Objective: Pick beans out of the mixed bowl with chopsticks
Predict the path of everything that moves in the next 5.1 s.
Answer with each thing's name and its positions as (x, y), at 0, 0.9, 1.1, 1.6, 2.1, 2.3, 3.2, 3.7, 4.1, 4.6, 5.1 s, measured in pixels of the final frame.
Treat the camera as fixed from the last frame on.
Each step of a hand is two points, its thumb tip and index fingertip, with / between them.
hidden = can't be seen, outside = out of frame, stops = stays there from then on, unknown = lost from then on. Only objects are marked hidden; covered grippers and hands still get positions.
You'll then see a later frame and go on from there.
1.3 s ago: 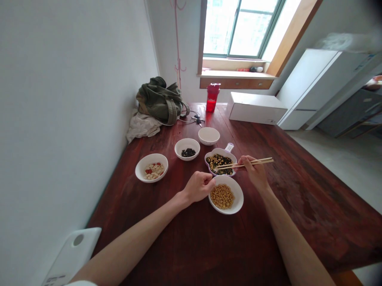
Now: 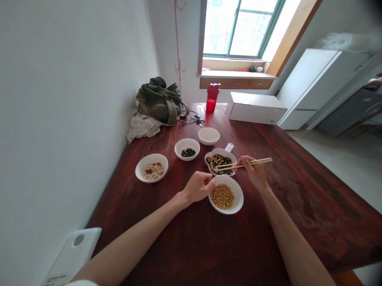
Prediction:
right hand: (242, 157)/(239, 164) (245, 156)/(241, 164) (241, 158)/(238, 165) (244, 156)/(240, 165) (243, 156)/(240, 164) (243, 156)/(240, 164) (248, 154)/(243, 162) (252, 154)/(249, 163) (250, 153)/(245, 160) (246, 155)/(241, 163) (246, 155)/(240, 164)

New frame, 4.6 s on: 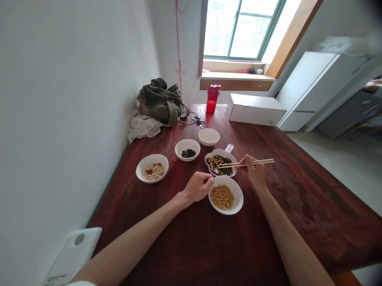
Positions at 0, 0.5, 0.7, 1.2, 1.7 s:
left hand: (214, 179)/(205, 187) (214, 179)/(205, 187) (214, 179)/(205, 187) (214, 178)/(204, 187) (193, 164)/(192, 173)
right hand: (246, 156)/(241, 163) (246, 156)/(240, 164) (245, 156)/(240, 165) (254, 155)/(251, 165) (253, 157)/(250, 165)

